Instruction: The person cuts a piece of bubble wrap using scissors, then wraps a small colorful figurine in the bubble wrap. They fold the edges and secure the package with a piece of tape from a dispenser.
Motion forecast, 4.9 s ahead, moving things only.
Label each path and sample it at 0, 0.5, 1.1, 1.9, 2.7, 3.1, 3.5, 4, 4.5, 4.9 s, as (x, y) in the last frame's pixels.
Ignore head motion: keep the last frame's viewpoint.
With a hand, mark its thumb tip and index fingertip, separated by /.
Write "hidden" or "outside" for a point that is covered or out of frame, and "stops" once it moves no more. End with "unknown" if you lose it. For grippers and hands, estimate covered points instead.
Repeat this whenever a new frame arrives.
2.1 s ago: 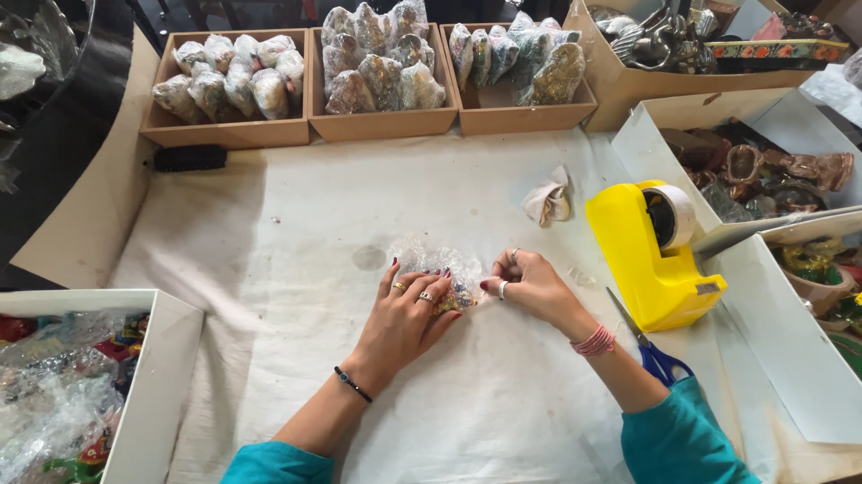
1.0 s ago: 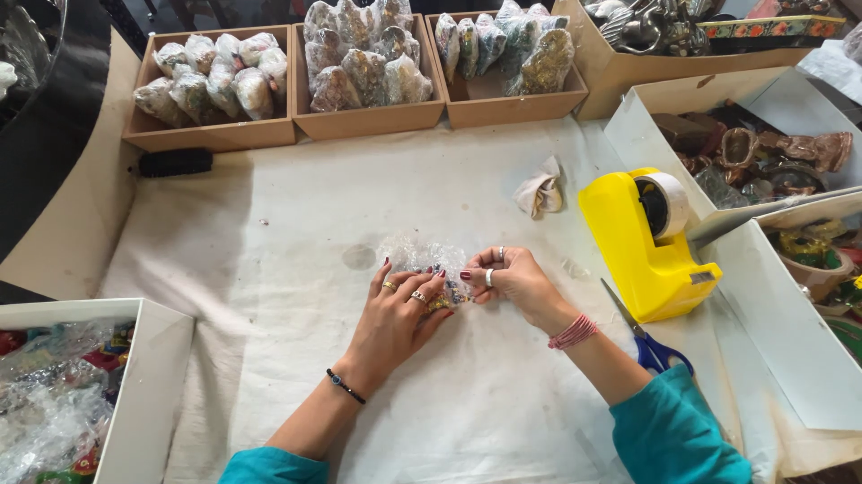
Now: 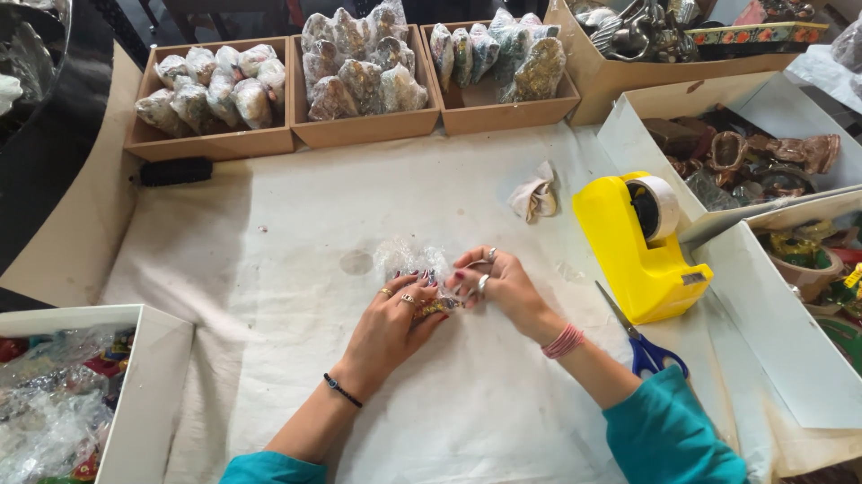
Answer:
small colorful figurine in bubble wrap: (424, 281) (429, 283) (422, 277) (436, 287) (441, 294) (434, 272) (429, 255) (424, 259) (418, 261) (424, 264)
left hand: (442, 316)/(432, 291) (443, 316)/(426, 272) (426, 295)/(409, 260) (427, 296)/(432, 274) (440, 303)/(440, 291) (420, 271)/(427, 261) (414, 256)/(417, 248) (416, 257)/(418, 245) (404, 250)/(410, 234) (417, 263)/(420, 243)
right hand: (463, 272)/(460, 267) (458, 279)/(464, 261) (458, 298)/(445, 275) (450, 295)/(447, 277) (461, 257)/(458, 256) (438, 272)/(418, 258) (433, 245)/(422, 233) (431, 247)/(428, 238) (429, 248)/(426, 239) (439, 238)/(433, 232)

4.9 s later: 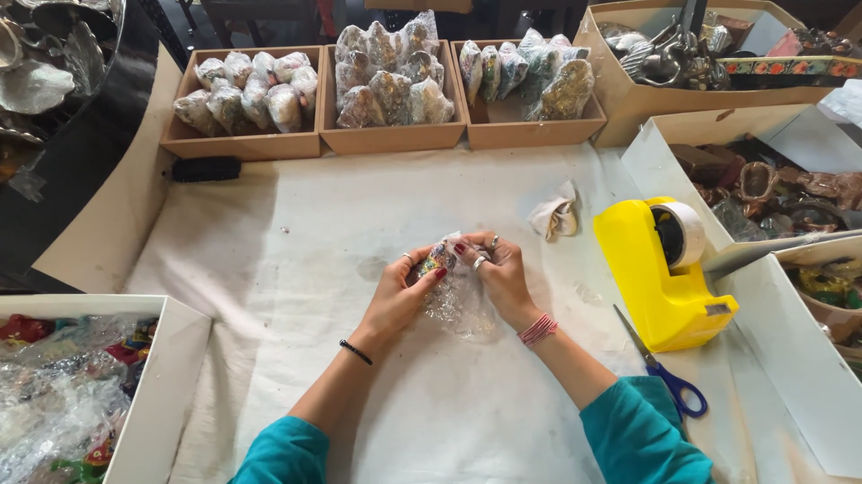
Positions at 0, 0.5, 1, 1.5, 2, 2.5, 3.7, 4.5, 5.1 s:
small colorful figurine in bubble wrap: (446, 273) (447, 275) (450, 276) (440, 272) (428, 265) (434, 266) (454, 279) (443, 273) (445, 270)
left hand: (440, 271)/(443, 252) (442, 272)/(447, 250) (445, 272)/(447, 250) (440, 269)/(435, 240) (420, 257)/(423, 236) (420, 258)/(430, 245) (443, 272)/(447, 266) (443, 268)/(440, 261) (441, 268)/(437, 259)
right hand: (462, 248)/(456, 242) (474, 252)/(461, 247) (461, 248)/(458, 245) (457, 267)/(446, 251) (434, 289)/(428, 261) (455, 275)/(454, 256) (486, 237)/(467, 243) (457, 261)/(454, 247) (475, 249)/(469, 241)

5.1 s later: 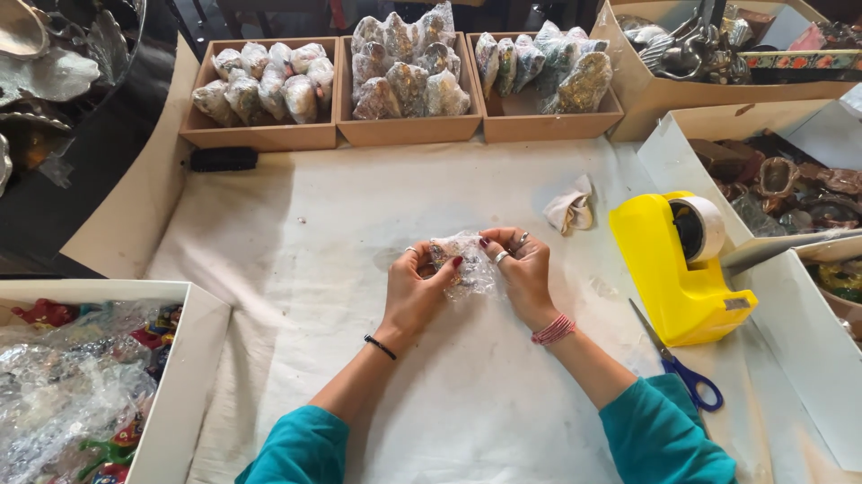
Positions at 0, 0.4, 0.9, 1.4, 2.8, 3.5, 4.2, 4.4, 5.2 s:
right hand: (489, 242)/(484, 234) (504, 232)/(497, 221) (462, 268)/(464, 264) (489, 239)/(488, 240) (470, 252)/(488, 225) (491, 240)/(483, 246) (492, 236)/(486, 238) (490, 239)/(484, 243) (490, 245)/(483, 242)

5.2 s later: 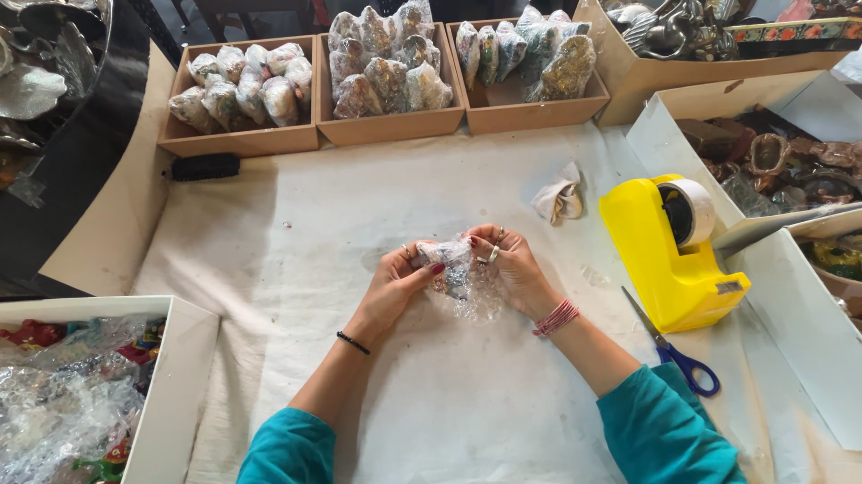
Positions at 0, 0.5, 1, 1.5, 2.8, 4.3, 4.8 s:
left hand: (436, 267)/(443, 251) (443, 263)/(447, 252) (449, 269)/(454, 257) (448, 266)/(455, 257) (441, 270)/(425, 241) (455, 285)/(445, 231) (459, 291)/(455, 230)
right hand: (475, 239)/(469, 236) (469, 247)/(464, 248) (480, 228)/(476, 222) (476, 238)/(473, 236) (466, 252)/(457, 257) (483, 235)/(464, 234) (476, 248)/(473, 255)

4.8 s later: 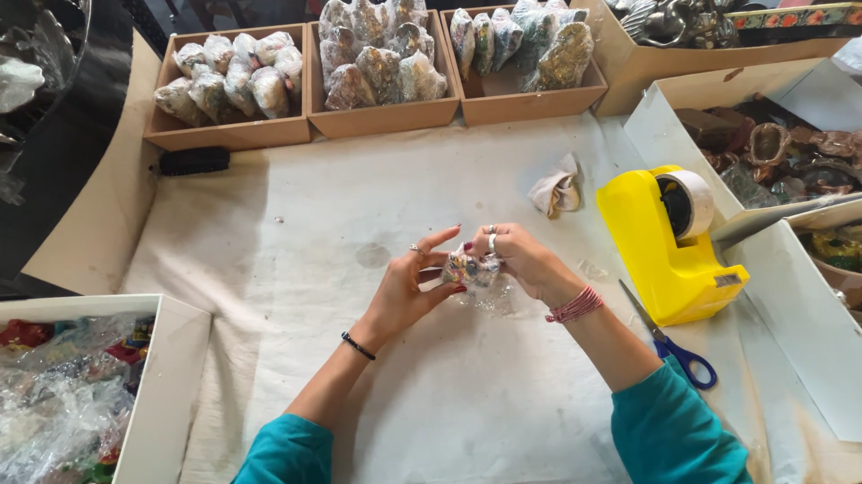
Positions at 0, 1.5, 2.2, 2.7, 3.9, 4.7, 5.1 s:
small colorful figurine in bubble wrap: (470, 272) (459, 236) (444, 247) (437, 244) (457, 258) (448, 243) (444, 243)
left hand: (460, 289)/(455, 227) (441, 263)/(406, 223) (438, 270)/(441, 243) (430, 260)/(425, 224) (448, 272)/(453, 245) (435, 258)/(431, 229) (442, 260)/(432, 230)
right hand: (477, 245)/(474, 252) (465, 249)/(467, 227) (460, 271)/(448, 265) (458, 277)/(458, 259) (461, 272)/(459, 237) (516, 211)/(471, 214) (482, 233)/(488, 236)

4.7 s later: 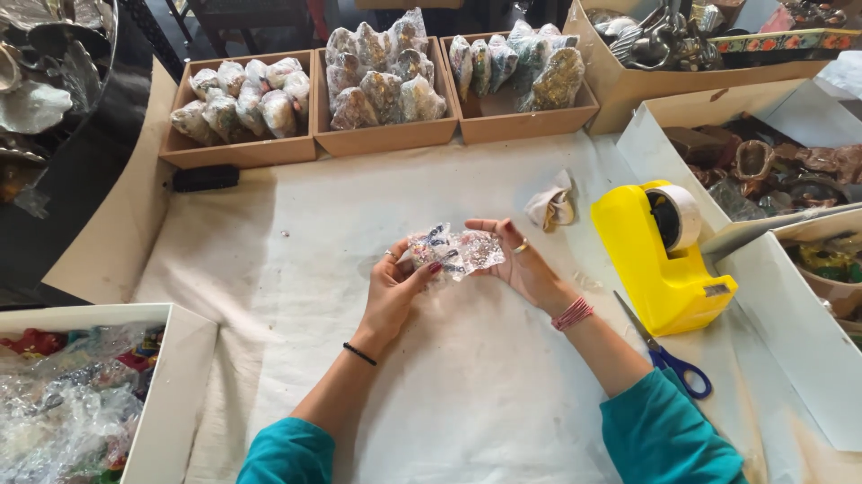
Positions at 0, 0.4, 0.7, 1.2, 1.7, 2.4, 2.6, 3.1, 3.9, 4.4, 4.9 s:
left hand: (434, 266)/(429, 239) (440, 268)/(431, 239) (443, 267)/(431, 239) (432, 259)/(428, 239) (420, 257)/(433, 242) (443, 283)/(430, 239) (450, 301)/(426, 237) (438, 282)/(440, 245) (423, 259)/(431, 241) (422, 262)/(425, 241) (441, 280)/(445, 244)
right hand: (510, 220)/(468, 224) (479, 242)/(485, 245) (460, 254)/(461, 255) (439, 294)/(438, 249) (442, 299)/(432, 256) (457, 296)/(435, 259) (467, 286)/(445, 254) (455, 280)/(456, 268) (442, 306)/(428, 280) (459, 280)/(464, 255) (465, 267)/(461, 239)

